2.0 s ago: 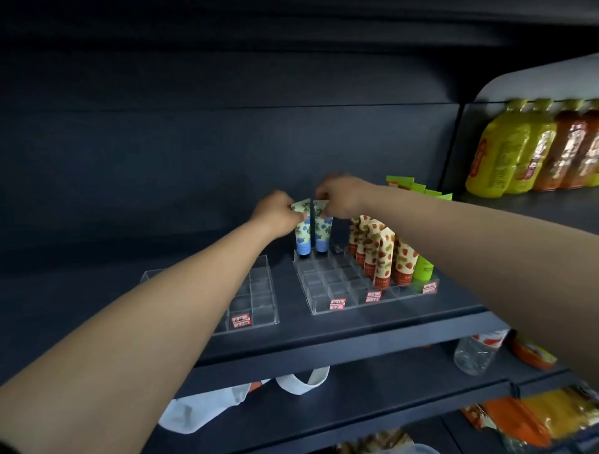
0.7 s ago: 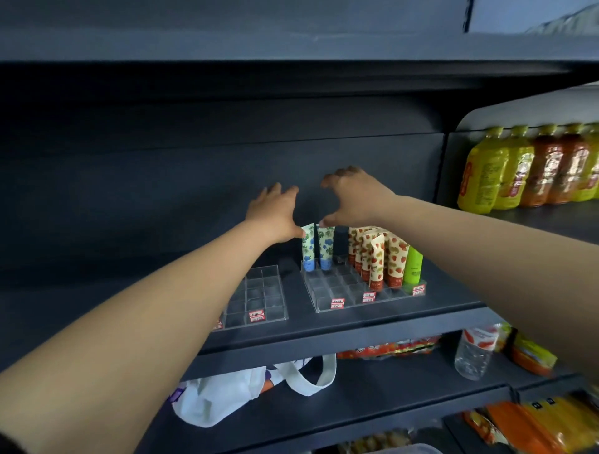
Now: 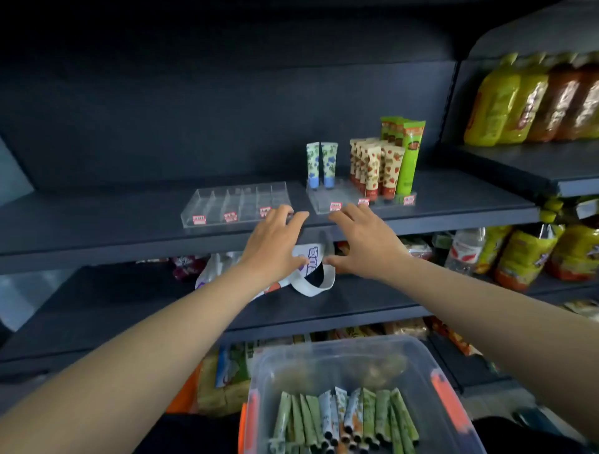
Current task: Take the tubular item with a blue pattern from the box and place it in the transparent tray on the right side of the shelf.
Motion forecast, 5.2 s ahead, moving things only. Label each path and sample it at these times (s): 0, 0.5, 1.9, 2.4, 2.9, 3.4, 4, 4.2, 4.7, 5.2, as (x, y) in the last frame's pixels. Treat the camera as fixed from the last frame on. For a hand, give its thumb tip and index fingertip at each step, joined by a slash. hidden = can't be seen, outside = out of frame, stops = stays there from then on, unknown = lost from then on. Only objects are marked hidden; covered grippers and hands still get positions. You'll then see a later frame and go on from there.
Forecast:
blue-patterned tube: hidden outside outside outside (331, 447) (330, 410) (328, 297) (320, 239) (312, 155) (314, 168)
blue-patterned tube: hidden outside outside outside (367, 426) (366, 393) (377, 265) (369, 208) (342, 148) (330, 167)
left hand: (309, 256)/(305, 208) (306, 394)/(306, 363) outside outside (326, 424)/(335, 427) (338, 394)/(339, 393) (336, 290)/(334, 278) (328, 230)/(326, 219) (319, 145)/(315, 143) (319, 157)/(314, 159)
right hand: (322, 258)/(328, 214) (340, 381)/(344, 348) outside outside (359, 430)/(358, 418) (358, 387)/(353, 381) (364, 260)/(374, 253) (357, 203)/(379, 204) (336, 138)/(342, 132) (335, 156)/(336, 154)

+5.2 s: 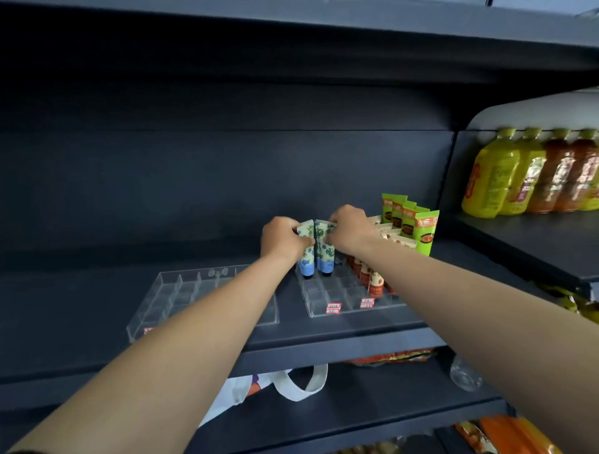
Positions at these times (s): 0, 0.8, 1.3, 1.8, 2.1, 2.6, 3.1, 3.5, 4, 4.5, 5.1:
left hand: (314, 240)/(306, 242) (316, 245)/(307, 239) (310, 248)/(299, 191) (302, 388)/(303, 303) outside/(293, 435) outside outside outside outside outside outside
right hand: (332, 239)/(332, 234) (335, 237)/(334, 229) (329, 245)/(342, 184) (342, 380)/(345, 304) outside/(337, 429) outside outside outside outside outside outside

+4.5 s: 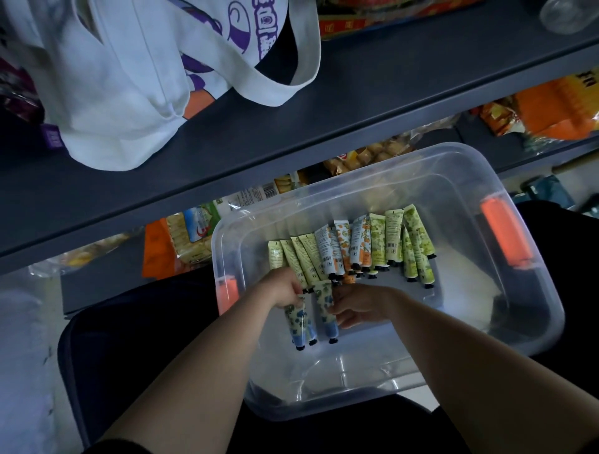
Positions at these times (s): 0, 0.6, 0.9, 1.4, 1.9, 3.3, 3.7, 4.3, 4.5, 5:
blue-patterned tube: (295, 323) (305, 326) (313, 316) (327, 280) (321, 194) outside outside outside stops
blue-patterned tube: (327, 311) (339, 307) (350, 299) (364, 264) (434, 126) outside outside outside stops
left hand: (302, 303)/(299, 291) (313, 308)/(309, 309) (319, 297)/(321, 298) (337, 269)/(335, 259) (346, 192)/(349, 158) unknown
right hand: (331, 314)/(320, 308) (335, 307)/(327, 303) (345, 297)/(340, 296) (352, 267)/(349, 262) (420, 151)/(418, 131) unknown

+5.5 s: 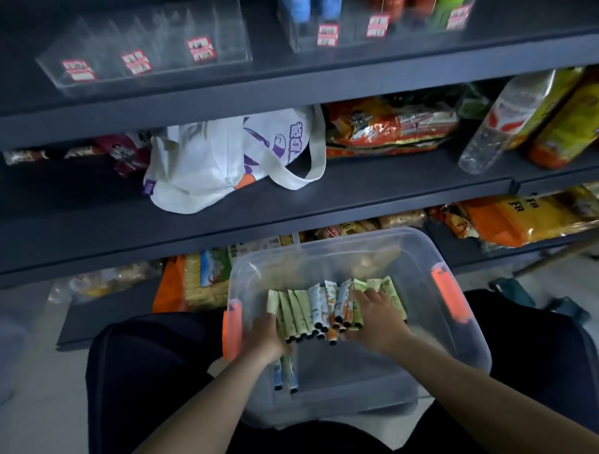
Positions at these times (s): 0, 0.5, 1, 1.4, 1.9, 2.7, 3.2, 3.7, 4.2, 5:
blue-patterned tube: (277, 374) (283, 368) (293, 370) (302, 371) (305, 370) (304, 371) (306, 367) (311, 362) (312, 341) (324, 301)
blue-patterned tube: (290, 372) (293, 366) (301, 363) (305, 359) (305, 358) (306, 359) (308, 356) (316, 349) (329, 328) (382, 288)
left hand: (291, 348)/(274, 319) (295, 362)/(264, 348) (303, 358)/(287, 365) (307, 362)/(297, 365) (307, 360)/(298, 365) (306, 364)/(298, 364) (307, 361)/(301, 361) (311, 354)/(305, 358) (312, 335)/(311, 335) (328, 291)/(325, 292)
right hand: (338, 333)/(350, 293) (342, 355)/(348, 324) (345, 362)/(351, 340) (347, 365)/(352, 348) (329, 369)/(331, 367) (326, 360)/(328, 365) (324, 359)/(325, 361) (328, 355)/(327, 357) (344, 340)/(341, 339) (370, 295)/(360, 294)

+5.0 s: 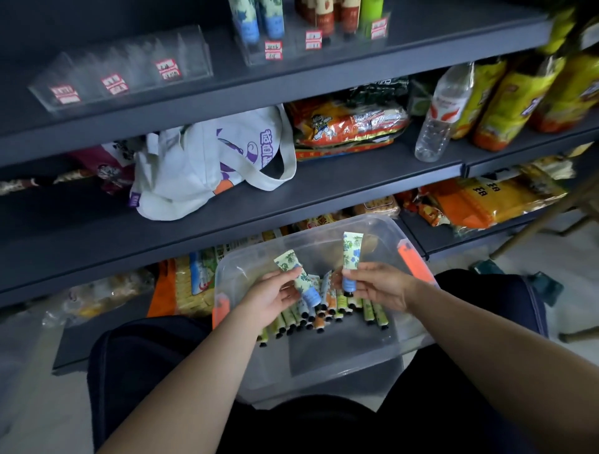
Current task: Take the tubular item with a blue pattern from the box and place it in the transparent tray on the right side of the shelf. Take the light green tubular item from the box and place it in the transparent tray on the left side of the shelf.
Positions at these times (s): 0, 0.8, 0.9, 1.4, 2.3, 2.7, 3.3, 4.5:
blue-patterned tube: (299, 279) (274, 124) (262, 77) outside (257, 26) (255, 25) stops
blue-patterned tube: (351, 263) (356, 98) (355, 54) outside (290, 18) (288, 19) (281, 20) (281, 20)
left hand: (303, 272)/(301, 273) (273, 106)/(276, 104) (260, 52)/(263, 45) outside outside outside outside (301, 277)/(290, 249)
right hand: (342, 272)/(335, 273) (344, 101)/(336, 97) (338, 55)/(334, 41) outside outside outside outside (343, 270)/(346, 239)

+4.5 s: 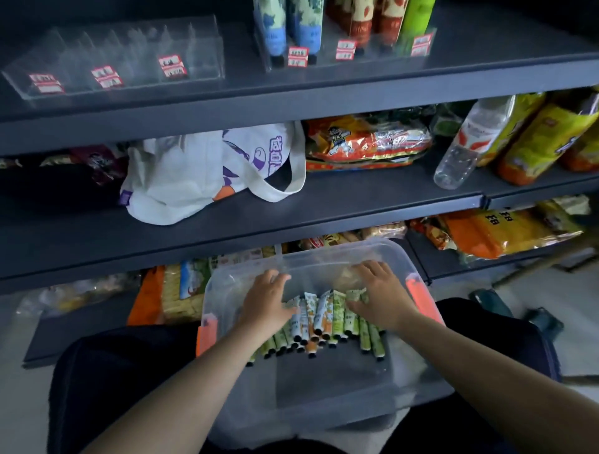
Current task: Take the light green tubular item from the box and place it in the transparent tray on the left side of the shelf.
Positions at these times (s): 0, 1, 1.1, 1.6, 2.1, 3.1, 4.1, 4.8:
light green tube: (338, 315) (338, 315) (338, 315) (338, 317) (335, 324) (332, 314) (283, 242) outside
light green tube: (376, 340) (376, 340) (376, 340) (369, 340) (370, 348) (364, 338) (330, 222) outside
left hand: (299, 304)/(289, 271) (345, 313)/(336, 290) (344, 315)/(338, 292) (342, 318)/(340, 292) (340, 326)/(339, 295) (340, 310)/(337, 305) (286, 233)/(292, 217) outside
right hand: (345, 302)/(351, 267) (382, 323)/(380, 322) (385, 327)/(381, 326) (383, 341)/(384, 343) (375, 350)/(373, 348) (354, 320)/(356, 326) (310, 219)/(315, 218) outside

